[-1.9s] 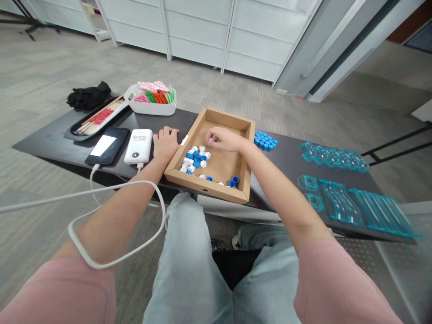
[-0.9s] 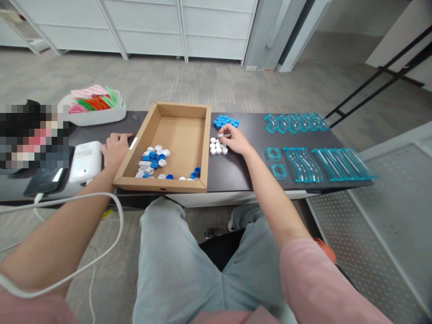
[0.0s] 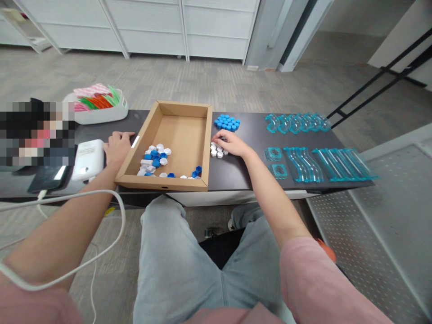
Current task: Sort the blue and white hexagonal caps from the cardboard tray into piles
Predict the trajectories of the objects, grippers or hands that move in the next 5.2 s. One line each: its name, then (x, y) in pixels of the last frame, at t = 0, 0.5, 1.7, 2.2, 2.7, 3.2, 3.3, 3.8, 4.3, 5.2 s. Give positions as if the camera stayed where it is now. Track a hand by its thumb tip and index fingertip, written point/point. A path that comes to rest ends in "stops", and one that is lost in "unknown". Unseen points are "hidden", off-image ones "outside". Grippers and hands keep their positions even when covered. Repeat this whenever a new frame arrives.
white hexagonal cap: hidden hidden (219, 122) (229, 150) (229, 150) (229, 150) (229, 150) (229, 150) hidden hidden
white hexagonal cap: hidden hidden hidden (163, 146) (163, 146) (166, 146) (165, 145) (231, 127) (236, 149) hidden
right hand: (213, 141)/(213, 142) (215, 137)/(217, 139) (218, 122)/(219, 122) (234, 141)/(239, 143) (236, 131)/(238, 142) (162, 144)/(161, 145) (162, 146)/(161, 146) (222, 132)/(230, 127) (237, 148)/(237, 148) (163, 155)/(158, 153)

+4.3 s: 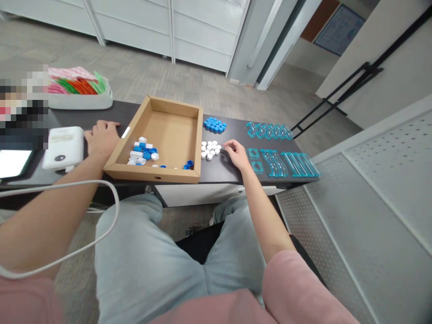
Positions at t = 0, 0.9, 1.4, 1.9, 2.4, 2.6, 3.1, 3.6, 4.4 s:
white hexagonal cap: hidden (149, 145) (170, 142) (231, 143) (219, 155) (215, 165) (215, 169) (223, 153) (214, 157)
right hand: (224, 147)/(224, 147) (153, 148)/(148, 146) (170, 145)/(163, 139) (225, 143)/(230, 144) (225, 147)/(223, 146) (223, 147)/(223, 149) (211, 175)/(213, 168) (221, 152)/(222, 153) (219, 154)/(225, 156)

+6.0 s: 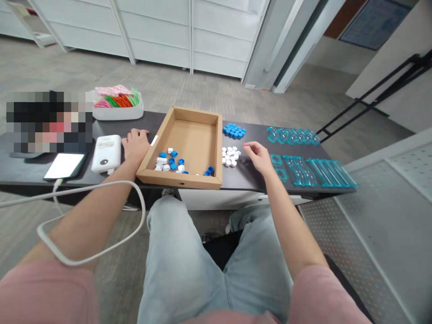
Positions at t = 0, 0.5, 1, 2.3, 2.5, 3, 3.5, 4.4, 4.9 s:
white hexagonal cap: (246, 148) (242, 156) (240, 164) stops
blue hexagonal cap: hidden hidden hidden hidden (190, 170) (197, 143) (243, 131) (246, 136) (243, 136)
right hand: (242, 146)/(243, 147) (241, 157)/(245, 156) (242, 152)/(247, 156) (184, 174)/(176, 173) (187, 174)/(180, 174) (193, 139)/(191, 140) (241, 124)/(244, 129) (244, 138)/(245, 134) (242, 142)/(243, 134)

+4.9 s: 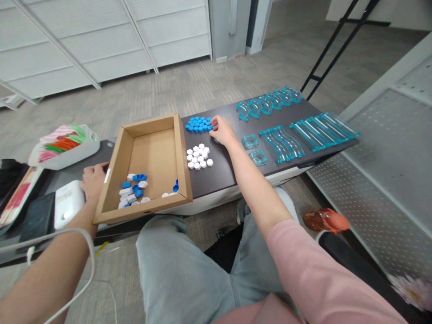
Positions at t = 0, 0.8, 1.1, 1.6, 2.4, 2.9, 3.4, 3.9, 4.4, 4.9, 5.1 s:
blue hexagonal cap: hidden hidden hidden hidden (164, 183) (149, 162) (205, 109) (218, 119) (213, 126) (209, 129) hidden
left hand: (105, 166)/(107, 165) (108, 167)/(107, 164) (108, 169)/(107, 164) (109, 168)/(108, 164) (114, 168)/(110, 163) (122, 168)/(111, 161) (111, 169)/(109, 163) stops
right hand: (212, 134)/(210, 125) (211, 131)/(209, 124) (211, 129)/(210, 123) (199, 127)/(198, 125) (167, 179)/(162, 185) (145, 167)/(148, 159) (203, 112)/(203, 107) (215, 121)/(216, 117) (217, 127)/(215, 123) (212, 127)/(210, 124) (200, 130)/(200, 128)

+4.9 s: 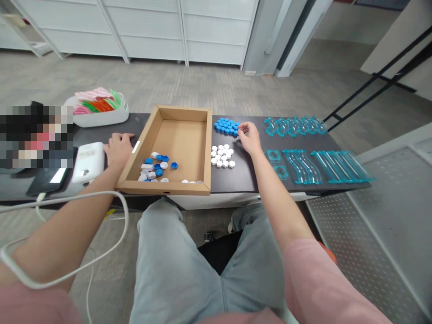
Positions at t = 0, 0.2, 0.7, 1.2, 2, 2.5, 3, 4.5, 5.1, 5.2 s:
blue hexagonal cap: (174, 166) (174, 166) (174, 166) (244, 121) (240, 128) (240, 128) (240, 128) hidden hidden hidden
blue hexagonal cap: hidden hidden hidden (166, 159) (166, 159) (166, 159) (168, 154) (241, 124) (237, 126) hidden
right hand: (239, 132)/(239, 129) (231, 131)/(231, 129) (175, 168)/(172, 168) (240, 118)/(242, 116) (245, 124)/(245, 120) (184, 145)/(181, 143) (169, 162)/(163, 158) (244, 124)/(238, 120) (238, 117)/(235, 116) (230, 117)/(227, 118)

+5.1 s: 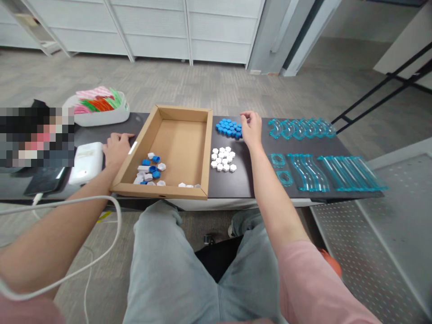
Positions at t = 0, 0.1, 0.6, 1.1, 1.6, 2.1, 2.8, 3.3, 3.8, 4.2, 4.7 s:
white hexagonal cap: (162, 167) (162, 167) (161, 167) (232, 135) (236, 164) stops
white hexagonal cap: (151, 156) (151, 156) (151, 156) (151, 156) (151, 156) (151, 156) (153, 156) (153, 157) (242, 153) (237, 160) (236, 157)
right hand: (241, 118)/(238, 117) (233, 119)/(230, 119) (166, 168)/(158, 170) (226, 136)/(228, 133) (242, 156)/(243, 156) (240, 156)/(243, 156) (156, 158)/(152, 157) (154, 158)/(151, 158) (238, 152)/(239, 149) (234, 161)/(233, 155) (236, 157)/(235, 156)

